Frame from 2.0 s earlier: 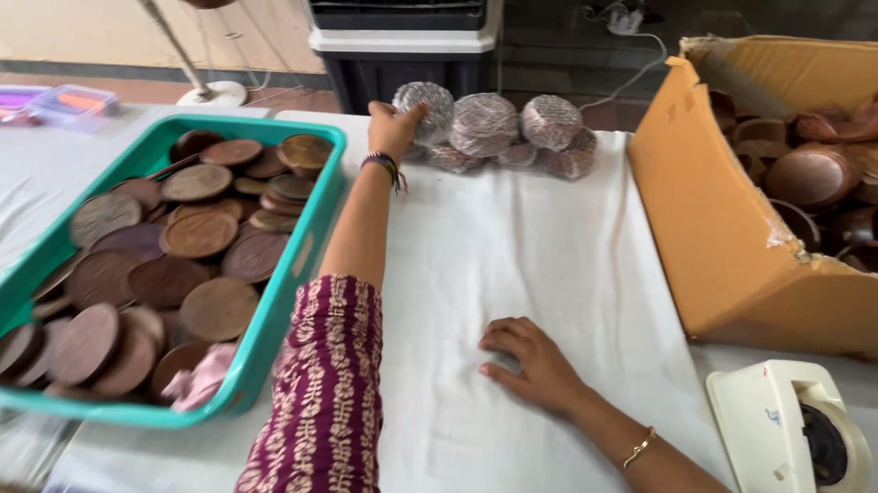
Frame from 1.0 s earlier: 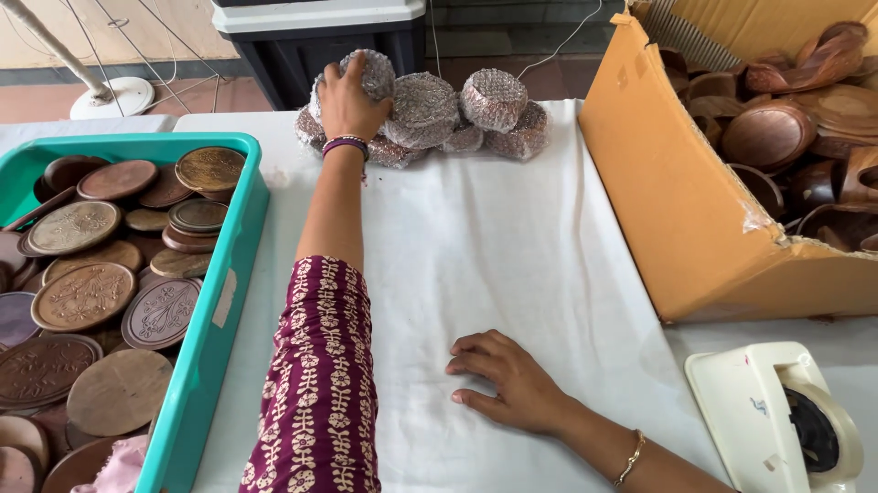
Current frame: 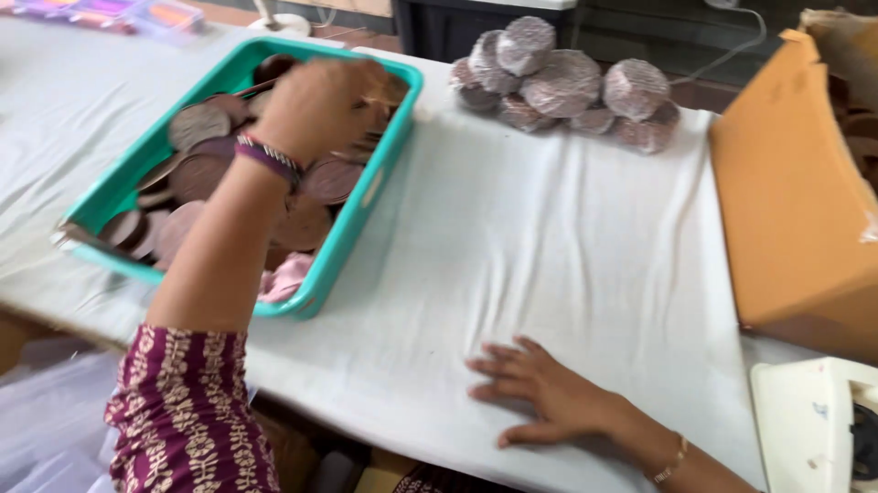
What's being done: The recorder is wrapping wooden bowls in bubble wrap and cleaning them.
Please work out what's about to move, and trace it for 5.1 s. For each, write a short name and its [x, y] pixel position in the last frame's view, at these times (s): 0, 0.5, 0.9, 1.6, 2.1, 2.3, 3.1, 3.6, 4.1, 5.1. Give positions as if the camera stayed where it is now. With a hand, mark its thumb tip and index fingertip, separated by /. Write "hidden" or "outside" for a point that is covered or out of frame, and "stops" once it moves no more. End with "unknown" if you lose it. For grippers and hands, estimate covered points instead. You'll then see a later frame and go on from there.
pink cloth: [285, 278] [254, 313] [380, 286] [549, 311] [534, 216] [518, 228] [564, 261] [594, 275] [593, 277] [577, 273]
notched dark wooden bowl: hidden hidden hidden outside [547, 238] [524, 265] [567, 260] [577, 262] stops
left hand: [378, 112]/[378, 80] [248, 300]/[238, 306] [382, 299]/[373, 300] [537, 326]/[558, 297] [520, 227]/[519, 203] [521, 239]/[521, 224] [584, 328]/[601, 274] [578, 324]/[590, 282] [585, 333]/[598, 279] [580, 318]/[586, 263]
right hand: [500, 433]/[477, 377] [605, 340]/[608, 319] [829, 202]/[841, 198] outside [553, 214]/[542, 196] [561, 242]/[521, 218] [606, 241]/[567, 223] [620, 245]/[574, 224] [616, 237]/[564, 228] [607, 241]/[560, 233]

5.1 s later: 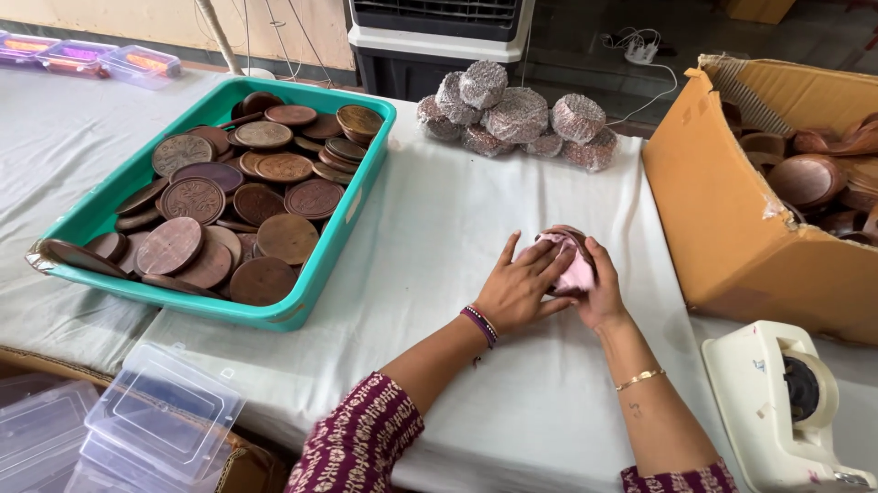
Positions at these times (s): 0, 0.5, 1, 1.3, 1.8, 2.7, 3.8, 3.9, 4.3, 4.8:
pink cloth: [569, 266] [567, 260] [490, 209] [554, 256] [539, 239] [513, 247] [580, 285] [567, 269] [575, 250] [567, 263]
notched dark wooden bowl: [567, 260] [566, 262] [558, 254] [544, 246] [546, 267] [539, 243] [544, 258] [540, 262] [565, 262] [568, 264]
left hand: [573, 306]/[576, 257] [575, 304]/[567, 263] [525, 224]/[512, 212] [561, 282]/[565, 249] [542, 252]/[536, 218] [552, 275]/[562, 232] [564, 280]/[571, 247] [554, 267]/[553, 229] [581, 295]/[586, 266] [586, 309]/[584, 288]
right hand: [594, 236]/[552, 232] [595, 239]/[557, 238] [575, 242]/[573, 245] [571, 254]/[554, 243] [590, 249]/[545, 234] [572, 251]/[546, 237] [607, 243]/[560, 241] [587, 244]/[557, 246] [615, 245]/[571, 229] [614, 249]/[576, 222]

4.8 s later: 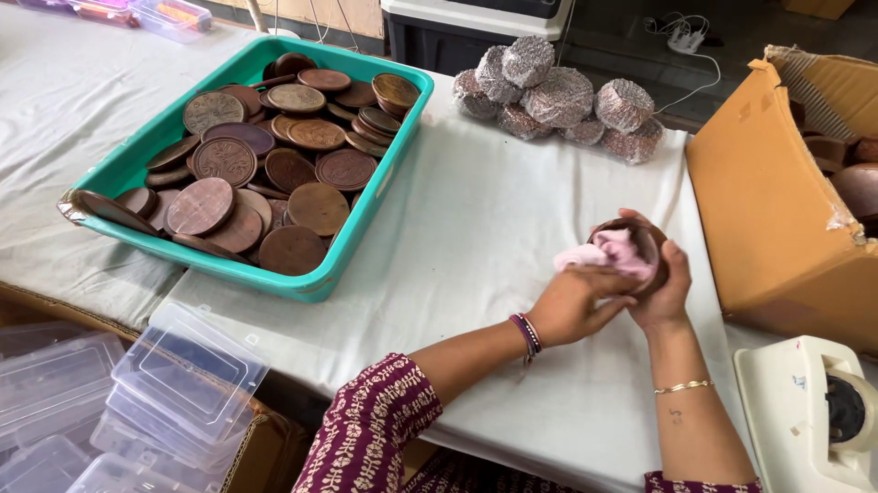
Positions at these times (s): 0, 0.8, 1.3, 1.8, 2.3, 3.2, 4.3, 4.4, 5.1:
pink cloth: [608, 255] [546, 252] [594, 231] [545, 193] [601, 256] [590, 245] [638, 254] [639, 255] [651, 267]
notched dark wooden bowl: [628, 256] [592, 249] [604, 251] [555, 252] stops
dark ringed wooden coaster: [381, 120] [381, 120] [381, 120] [381, 120] [401, 105] [441, 74] [654, 270] [661, 257] [554, 256]
left hand: [623, 304]/[622, 282] [607, 283]/[606, 262] [605, 302]/[611, 247] [560, 215]/[547, 209] [428, 105]/[410, 102] [427, 90]/[429, 85] [619, 282]/[622, 269] [614, 260]/[615, 247] [546, 262]/[546, 219]
right hand: [666, 244]/[624, 213] [631, 233]/[593, 223] [642, 243]/[595, 218] [596, 234]/[599, 213] [578, 269]/[590, 225] [594, 240]/[599, 212] [647, 230]/[634, 241] [622, 229]/[611, 238] [672, 227]/[666, 242]

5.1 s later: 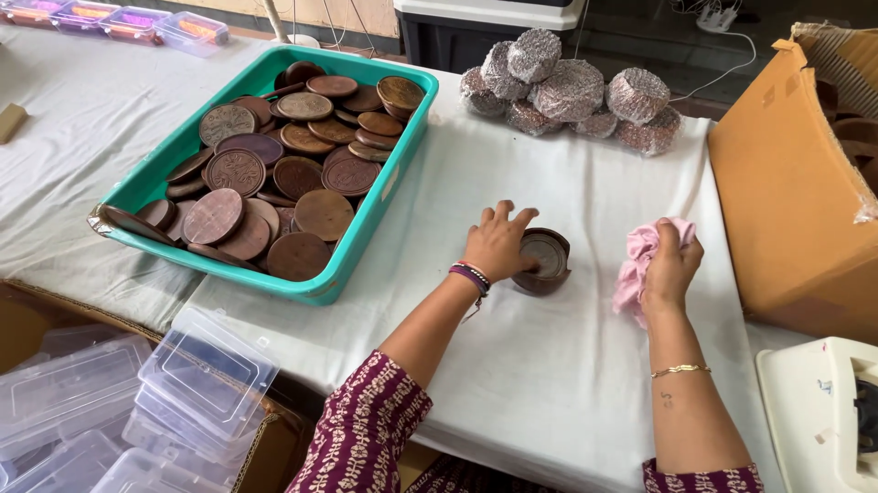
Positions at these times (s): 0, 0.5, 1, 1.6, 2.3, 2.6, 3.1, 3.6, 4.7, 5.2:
pink cloth: [645, 263] [601, 280] [587, 281] [607, 269] [623, 263] [614, 272] [607, 263] [595, 243] [636, 276] [601, 314]
notched dark wooden bowl: [540, 264] [540, 264] [538, 265] [555, 270] [554, 281] [554, 281] [554, 281] [554, 281] [554, 281] [547, 292]
dark ringed wooden coaster: [543, 255] [542, 256] [545, 256] [560, 261] [576, 249] [507, 237] [409, 221] [325, 207] stops
golden-brown carved wooden coaster: [331, 130] [331, 130] [331, 130] [331, 130] [331, 130] [331, 130] [404, 131] [470, 131] [552, 271] [549, 285]
left hand: [536, 261]/[536, 217] [529, 244]/[516, 229] [546, 234]/[533, 230] [551, 226]/[564, 233] [571, 231]/[573, 215] [401, 141]/[393, 143] [350, 121]/[351, 119] [447, 133]/[448, 134] [536, 254]/[546, 231] [537, 290]/[546, 271]
right hand: [666, 221]/[660, 237] [589, 242]/[588, 266] [555, 264]/[567, 273] [583, 249]/[588, 252] [615, 235]/[623, 228] [610, 231]/[611, 226] [612, 246]/[608, 229] [603, 232]/[598, 217] [686, 227]/[656, 252] [559, 289]/[582, 252]

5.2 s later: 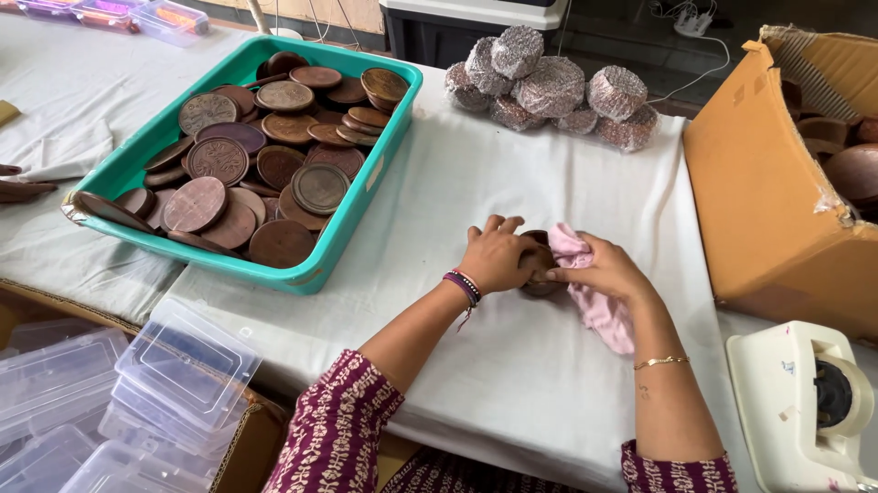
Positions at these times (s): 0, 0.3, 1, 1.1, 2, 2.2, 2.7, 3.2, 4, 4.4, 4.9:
pink cloth: [590, 290] [586, 287] [584, 292] [588, 294] [593, 287] [594, 279] [594, 280] [589, 277] [592, 259] [585, 262] [578, 255]
notched dark wooden bowl: [539, 267] [538, 263] [545, 271] [548, 270] [554, 259] [554, 253] [558, 261] [552, 255] [525, 245] stops
golden-brown carved wooden coaster: [540, 260] [538, 256] [546, 268] [549, 268] [554, 252] [558, 249] [562, 249] [546, 233] [368, 145] [295, 108] [295, 108]
pinkish wooden coaster: [195, 204] [195, 204] [195, 204] [195, 204] [195, 204] [195, 204] [195, 204] [195, 204] [195, 204] [195, 204] [249, 184]
left hand: [529, 269]/[537, 250] [515, 277]/[529, 259] [526, 285]/[540, 263] [526, 278]/[542, 261] [542, 260]/[560, 238] [539, 260]/[550, 246] [552, 251]/[548, 244] [547, 245]/[538, 235] [346, 108]/[343, 85] [302, 263]/[321, 203] [350, 116]/[347, 91]
right hand: [550, 267]/[571, 231] [553, 260]/[557, 253] [565, 258]/[560, 242] [567, 256]/[561, 246] [584, 247]/[576, 234] [580, 238]/[576, 222] [581, 236]/[573, 223] [574, 235]/[556, 231] [578, 221]/[579, 216] [563, 232]/[568, 229] [553, 242]/[561, 235]

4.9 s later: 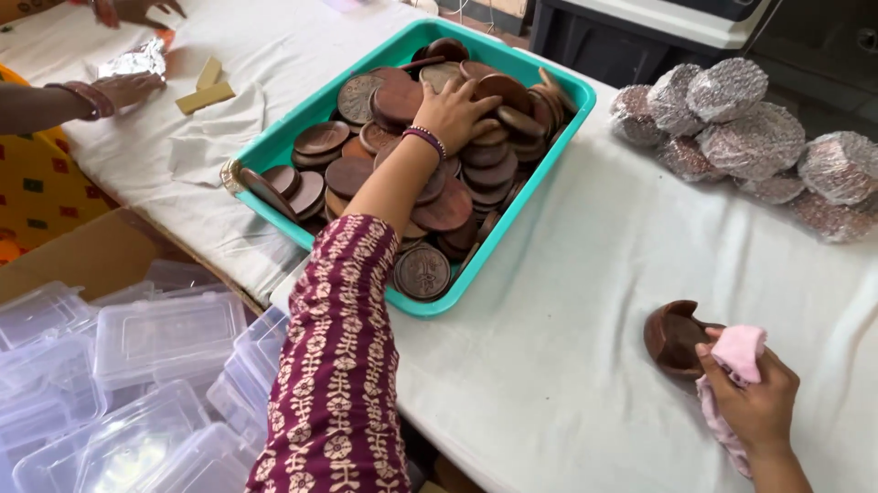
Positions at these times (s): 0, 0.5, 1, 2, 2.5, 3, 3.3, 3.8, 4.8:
pink cloth: [731, 373] [724, 368] [723, 376] [678, 408] [781, 431] [743, 391] [698, 384] [719, 380] [757, 362]
small dark wooden coaster: hidden hidden [473, 172] [659, 316] [780, 407] [658, 338] stops
small dark wooden coaster: hidden hidden hidden [450, 258] [450, 258] [450, 258] hidden hidden [731, 382]
pinkish wooden coaster: [387, 208] [454, 200] [469, 203] stops
left hand: [494, 130]/[497, 100] [420, 244]/[449, 166] [445, 189]/[458, 159] [673, 342]/[685, 326] [739, 417]/[765, 391] [633, 297]/[651, 283] [512, 213]/[512, 213] [438, 215]/[439, 200] [730, 385]/[744, 365]
right hand: [701, 345]/[712, 339] [696, 340]/[704, 333] [696, 348]/[705, 335] [743, 382]/[747, 351] [807, 354]/[773, 365] [810, 342]/[790, 359] [718, 374]/[740, 347] [731, 379]/[729, 359] [798, 342]/[760, 367]

